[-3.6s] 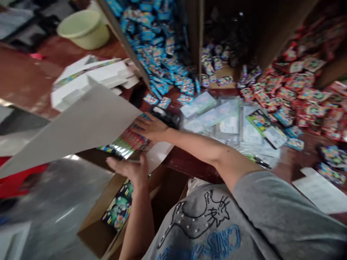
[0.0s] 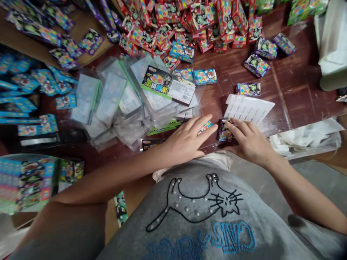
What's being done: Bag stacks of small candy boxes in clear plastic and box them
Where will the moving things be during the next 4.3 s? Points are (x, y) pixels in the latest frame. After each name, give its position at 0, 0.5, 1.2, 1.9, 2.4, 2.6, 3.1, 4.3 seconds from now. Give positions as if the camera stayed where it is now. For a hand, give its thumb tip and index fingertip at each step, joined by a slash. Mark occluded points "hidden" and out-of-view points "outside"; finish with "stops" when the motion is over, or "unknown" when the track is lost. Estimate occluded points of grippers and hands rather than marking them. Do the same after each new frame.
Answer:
clear bag with black-green printed card: (152, 144) (152, 144) (152, 144) (161, 159) (163, 154) (162, 148) (164, 148) (169, 146)
blue candy box: (205, 128) (220, 139) (207, 134) (195, 148) (197, 146) (200, 136) (199, 134) hidden
purple candy box: (226, 131) (233, 133) (217, 139) (208, 145) (210, 144) (213, 138) (211, 137) (197, 142)
left hand: (203, 152)/(217, 128) (217, 143)/(233, 144) (202, 148)/(198, 136) (179, 151)/(176, 139) (181, 139)/(179, 140) (178, 134)/(176, 133) (180, 156)/(177, 131) (188, 156)/(182, 129)
right hand: (225, 146)/(226, 122) (224, 146)/(232, 118) (206, 146)/(215, 119) (203, 157)/(192, 138) (206, 154)/(196, 136) (207, 148)/(202, 128) (203, 145)/(201, 127) (204, 148)/(192, 134)

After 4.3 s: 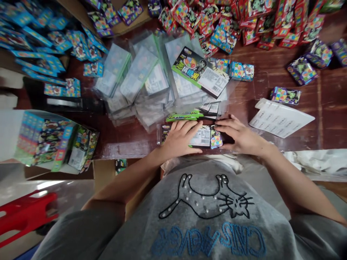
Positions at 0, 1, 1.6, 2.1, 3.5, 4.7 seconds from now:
red candy box: hidden hidden hidden hidden (236, 122) (212, 135)
green candy box: hidden hidden outside (323, 70) (243, 139) (222, 138)
left hand: (201, 150)/(202, 120) (203, 145)/(200, 119) (207, 23)/outside (217, 47)/(207, 1) (242, 123)/(227, 114) (196, 147)/(202, 124)
right hand: (221, 145)/(214, 128) (209, 149)/(212, 135) outside (309, 103)/(327, 48) (231, 147)/(260, 120) (220, 154)/(219, 124)

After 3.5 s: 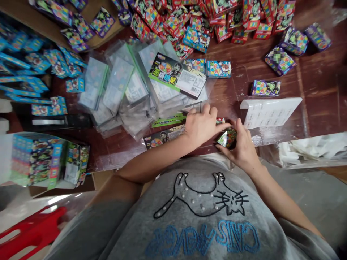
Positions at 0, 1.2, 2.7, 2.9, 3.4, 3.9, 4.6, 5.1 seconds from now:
clear bag with black-green printed card: (167, 137) (171, 141) (172, 133) (171, 135) (190, 132) (194, 128) (189, 135) (186, 141)
red candy box: (220, 122) (197, 138) hidden hidden hidden hidden hidden hidden
green candy box: (227, 138) (207, 139) (208, 129) (204, 133) (204, 105) (206, 95) hidden hidden
left hand: (225, 122)/(211, 115) (185, 151)/(186, 127) (186, 141)/(182, 116) (186, 146)/(185, 118) (196, 128)/(188, 106) (194, 117)/(192, 108) (190, 127)/(185, 110) (181, 124)/(179, 115)
right hand: (217, 147)/(239, 119) (207, 156)/(201, 127) (213, 141)/(202, 120) (211, 143)/(195, 124) (209, 110)/(207, 97) (211, 100)/(210, 92) (203, 127)/(200, 110) (201, 128)/(201, 124)

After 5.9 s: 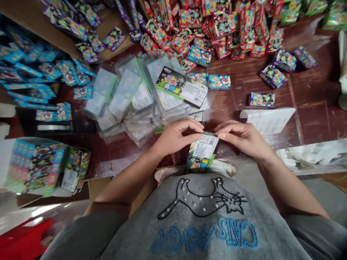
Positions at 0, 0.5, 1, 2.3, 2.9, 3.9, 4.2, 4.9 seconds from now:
clear bag with black-green printed card: (202, 152) (218, 152) (216, 147) (181, 121) (197, 155) (196, 154) (198, 157) (122, 159)
clear bag with black-green printed card: (182, 87) (182, 87) (182, 87) (182, 87) (182, 87) (182, 87) (182, 87) (170, 88)
white sticker sheet: (268, 120) (259, 124) (260, 111) (251, 117) stops
left hand: (203, 137)/(201, 134) (237, 132)/(236, 132) (234, 126)/(234, 125) (150, 132)/(135, 118) (187, 144)/(186, 137) (192, 143)/(189, 138) (194, 142)/(192, 140) (98, 148)/(97, 144)
right hand: (216, 138)/(215, 138) (255, 117)/(249, 114) (263, 107)/(261, 98) (213, 132)/(231, 106) (207, 142)/(211, 117) (207, 140)/(212, 109) (201, 142)/(204, 139) (173, 119)/(170, 88)

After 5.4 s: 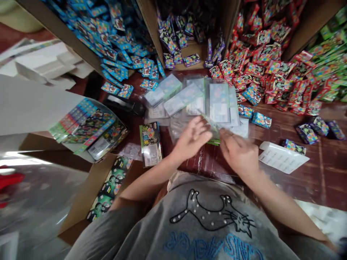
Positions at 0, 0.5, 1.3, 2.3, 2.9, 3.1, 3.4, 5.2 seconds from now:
clear bag with black-green printed card: (213, 128) (219, 154) (224, 151) (236, 150) stops
blue candy box: (262, 120) (262, 120) (262, 120) (262, 120) (275, 126) (251, 163) (249, 169) (243, 164)
purple candy box: (307, 134) (307, 134) (307, 134) hidden (317, 142) (268, 178) (257, 176) (257, 175)
left hand: (205, 131)/(204, 120) (224, 149)/(223, 150) (222, 147)/(218, 144) (219, 145)/(207, 121) (268, 134)/(288, 121) (250, 160)/(261, 154) (249, 175)/(256, 161) (278, 140)/(276, 133)
right hand: (222, 139)/(218, 133) (234, 142)/(232, 131) (238, 147)/(238, 139) (308, 137)/(305, 121) (303, 155)/(319, 128) (267, 187)/(276, 157) (250, 178)/(271, 157) unknown

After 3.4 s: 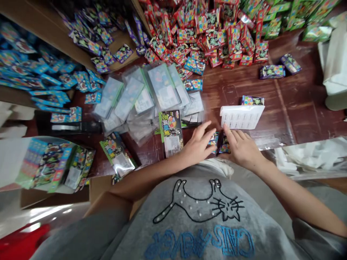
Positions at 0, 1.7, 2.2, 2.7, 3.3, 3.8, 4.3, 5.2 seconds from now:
clear bag with black-green printed card: (172, 132) (172, 132) (172, 132) (172, 132) (172, 132) (166, 152) (163, 150) (172, 147)
blue candy box: (214, 141) (203, 140) (203, 140) (203, 140) (203, 140) (198, 141) (194, 153) hidden
purple candy box: (224, 144) (220, 144) (220, 144) (220, 144) (220, 144) (208, 146) (207, 156) (199, 149)
red candy box: hidden (218, 111) (224, 154) (212, 165) (237, 148) hidden hidden hidden
left hand: (215, 147)/(218, 131) (219, 103)/(218, 95) (226, 150)/(225, 127) (215, 158)/(209, 154) (189, 164)/(198, 146) (172, 163)/(177, 142) (178, 162)/(173, 137) (184, 160)/(183, 136)

